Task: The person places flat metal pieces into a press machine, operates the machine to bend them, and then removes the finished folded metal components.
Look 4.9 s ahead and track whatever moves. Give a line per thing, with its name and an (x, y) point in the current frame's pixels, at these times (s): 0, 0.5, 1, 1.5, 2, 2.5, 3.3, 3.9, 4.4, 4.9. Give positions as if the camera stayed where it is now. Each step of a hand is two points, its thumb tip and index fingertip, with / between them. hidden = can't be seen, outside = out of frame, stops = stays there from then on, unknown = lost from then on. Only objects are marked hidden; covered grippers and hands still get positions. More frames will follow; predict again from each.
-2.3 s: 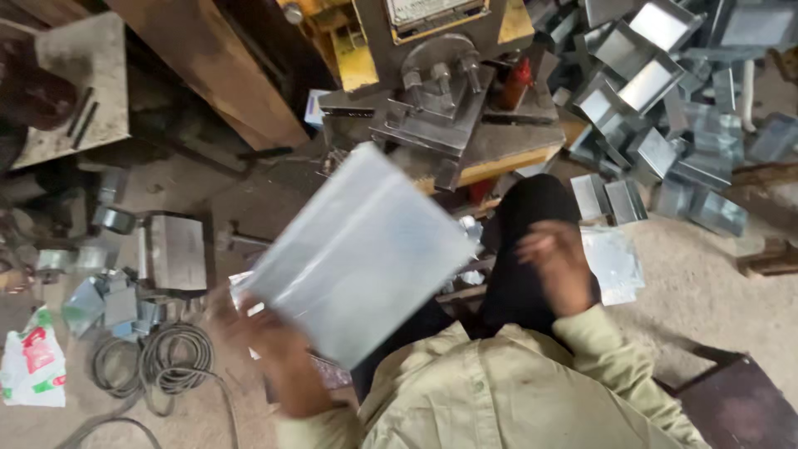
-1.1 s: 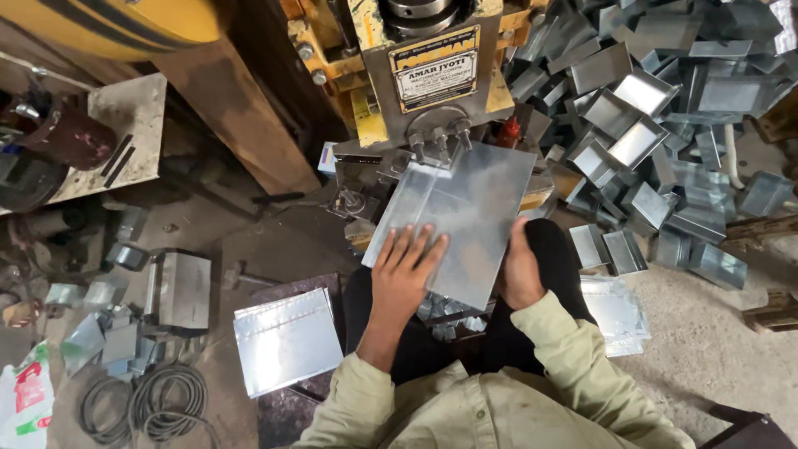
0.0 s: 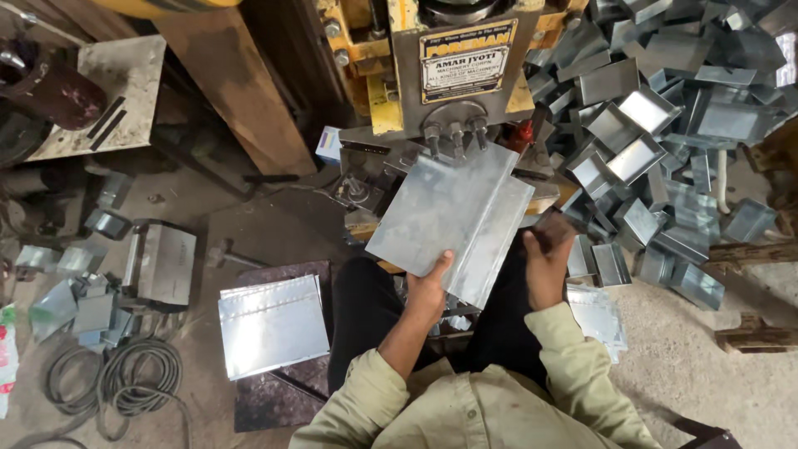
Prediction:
flat galvanized metal sheet: (451, 222) (478, 256) (461, 213) (455, 247) (449, 250) (467, 218) (731, 309) hidden hidden hidden
flat galvanized metal sheet: (273, 326) (273, 326) (273, 326) (273, 326) (273, 326) (273, 326) (270, 330) (254, 329) (449, 262) (458, 220)
left hand: (447, 254)/(438, 241) (401, 381)/(455, 324) (435, 284)/(457, 241) (423, 296)/(440, 276) (429, 296)/(423, 280) (446, 249)/(436, 240) (334, 292)/(304, 265) (208, 351)/(203, 337) (358, 298)/(359, 286) (431, 298)/(446, 266)
right hand: (529, 230)/(547, 211) (500, 296)/(513, 276) (495, 223)/(494, 209) (519, 250)/(498, 234) (490, 268)/(492, 246) (503, 223)/(508, 207) (752, 343)/(783, 336) (665, 323)/(671, 317) (471, 316)/(475, 286) (486, 241)/(484, 226)

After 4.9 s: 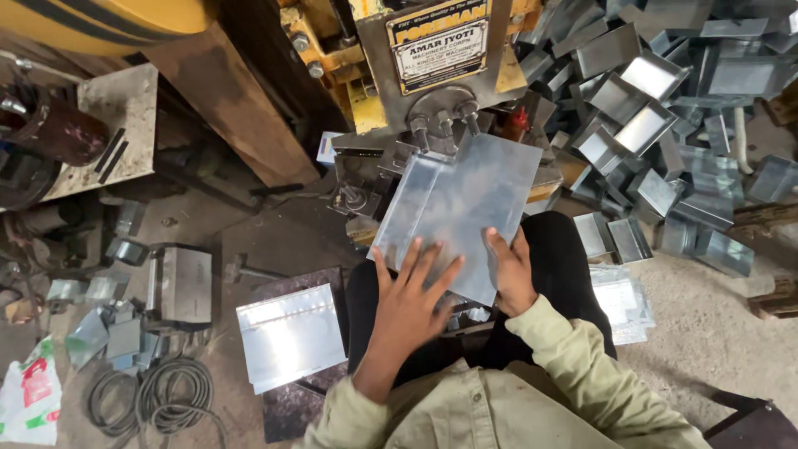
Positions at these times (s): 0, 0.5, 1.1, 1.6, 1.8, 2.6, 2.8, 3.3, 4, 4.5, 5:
flat galvanized metal sheet: (458, 215) (456, 251) (452, 217) (449, 219) (448, 272) (461, 208) (461, 203) (452, 253) (460, 211) (498, 212) outside
left hand: (440, 296)/(451, 262) (432, 295)/(439, 274) (445, 262)/(434, 246) (441, 256)/(430, 240) (435, 323)/(449, 283) (446, 281)/(462, 239) (446, 252)/(463, 227) (421, 308)/(423, 291) (440, 247)/(431, 234) (360, 247)/(362, 231) (344, 287)/(320, 270)
right hand: (492, 231)/(488, 216) (519, 244)/(490, 232) (494, 229)/(488, 217) (533, 224)/(529, 191) (510, 260)/(516, 230) (502, 209)/(500, 195) (510, 209)/(500, 197) (489, 297)/(494, 266) (500, 212)/(507, 185) (549, 215)/(552, 192) outside

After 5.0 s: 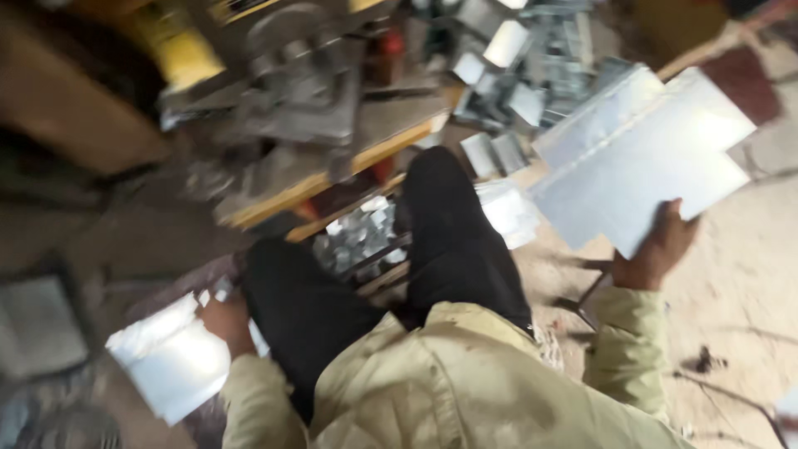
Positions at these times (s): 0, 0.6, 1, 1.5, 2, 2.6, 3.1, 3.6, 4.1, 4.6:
flat galvanized metal sheet: (177, 358) (188, 348) (285, 245) (336, 187) (337, 175) (348, 212) (336, 172) (367, 214) (338, 166) (345, 201)
left hand: (240, 276)/(203, 266) (133, 355)/(134, 359) (182, 320)/(179, 312) (249, 323)/(217, 297) (331, 222)/(350, 186) (356, 261)/(344, 240) (336, 201)/(314, 189) (310, 351)/(348, 286) (356, 252)/(346, 201) (334, 266)/(341, 238)
right hand: (670, 200)/(686, 178) (569, 240)/(567, 237) (455, 219)/(435, 211) (397, 193)/(388, 181) (401, 163)/(387, 151) (391, 220)/(386, 199) (418, 152)/(419, 125) (403, 228)/(410, 203) (386, 146)/(382, 129) (424, 169)/(390, 164)

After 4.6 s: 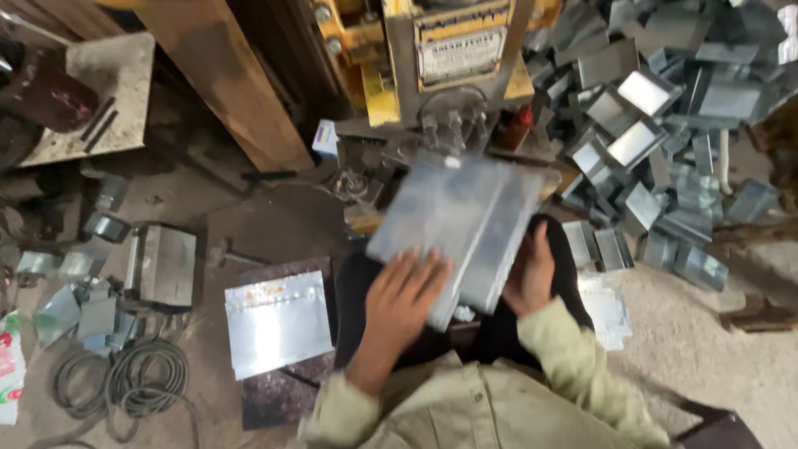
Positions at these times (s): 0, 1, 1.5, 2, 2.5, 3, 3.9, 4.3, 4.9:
flat galvanized metal sheet: (456, 234) (468, 204) (618, 227) (733, 286) hidden hidden hidden hidden hidden
metal sheet with black lettering: (278, 323) (278, 323) (266, 317) (294, 303) (284, 281) (443, 238) (448, 237) (450, 247) (449, 206)
left hand: (426, 289)/(441, 267) (434, 231)/(439, 222) (332, 278)/(309, 259) (334, 288)/(324, 278) (199, 346)/(175, 343) (365, 287)/(351, 265) (416, 281)/(432, 263) (444, 305)/(439, 282) (448, 237)/(435, 218)
right hand: (529, 232)/(498, 220) (505, 207)/(499, 199) (683, 267)/(686, 244) (750, 326)/(757, 314) (654, 286)/(657, 278) (472, 293)/(477, 268) (505, 248)/(485, 233) (497, 272)/(502, 248) (525, 202)/(554, 172)

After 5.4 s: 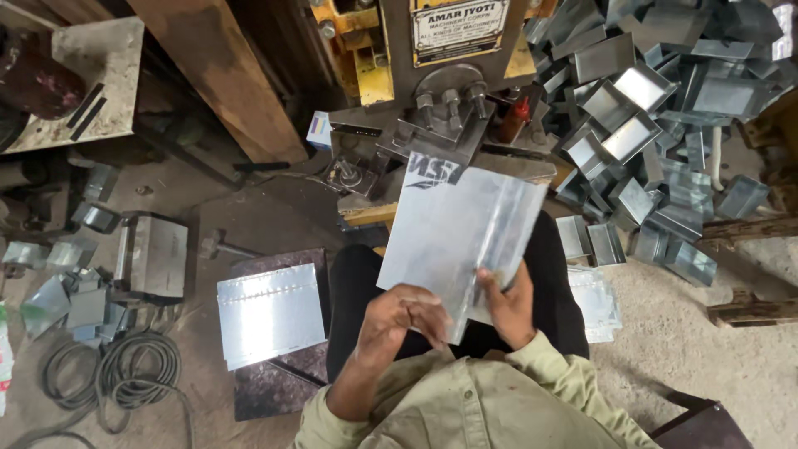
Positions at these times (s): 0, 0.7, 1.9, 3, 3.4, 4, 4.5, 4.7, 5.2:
metal sheet with black lettering: (461, 239) (457, 193) (454, 195) (780, 293) hidden hidden hidden hidden hidden
metal sheet with ISI stamp: (271, 314) (271, 314) (271, 314) (268, 311) (275, 307) (273, 319) (381, 257) (448, 253) (456, 201)
left hand: (398, 330)/(437, 299) (432, 233)/(452, 208) (434, 223)/(427, 216) (324, 283)/(316, 267) (321, 289)/(318, 274) (270, 301)/(266, 293) (271, 286)/(284, 285) (355, 289)/(356, 284) (444, 296)/(441, 256)
right hand: (485, 271)/(493, 253) (484, 198)/(488, 183) (494, 188)/(494, 175) outside (629, 388)/(625, 402) (618, 279)/(617, 271) (457, 320)/(443, 293) (455, 313)/(455, 292) (482, 226)/(474, 215)

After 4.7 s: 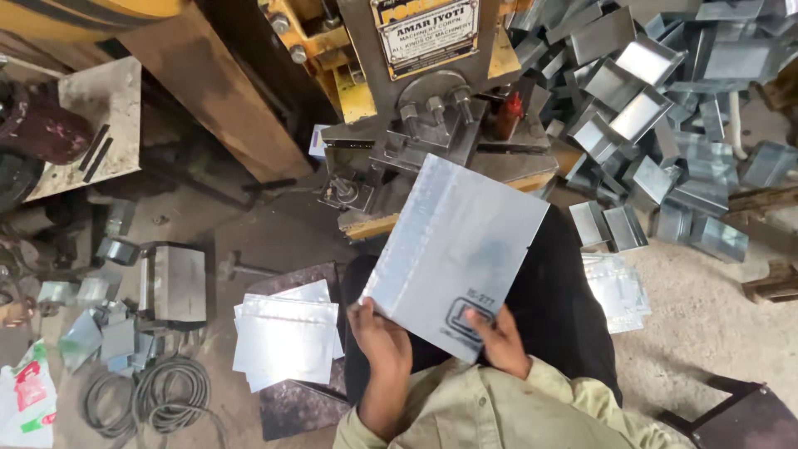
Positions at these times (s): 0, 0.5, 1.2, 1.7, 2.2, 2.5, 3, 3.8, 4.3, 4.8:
metal sheet with ISI stamp: (454, 256) (451, 205) (451, 263) (443, 223) (446, 209) (436, 241) (467, 237) (456, 227) (451, 238) (455, 196)
left hand: (366, 298)/(367, 294) (451, 300)/(443, 261) (421, 307)/(427, 289) (446, 268)/(435, 249) (439, 237)/(430, 227) (439, 278)/(443, 258) (442, 354)/(466, 302) (432, 281)/(445, 260) (435, 297)/(424, 273) (442, 227)/(442, 223)
right hand: (468, 314)/(466, 293) (485, 225)/(477, 214) (497, 262)/(482, 248) (493, 222)/(491, 205) (519, 204)/(546, 169) (503, 231)/(497, 203) (503, 257)/(504, 236) (529, 214)/(500, 205) (490, 268)/(481, 254) (502, 197)/(496, 187)

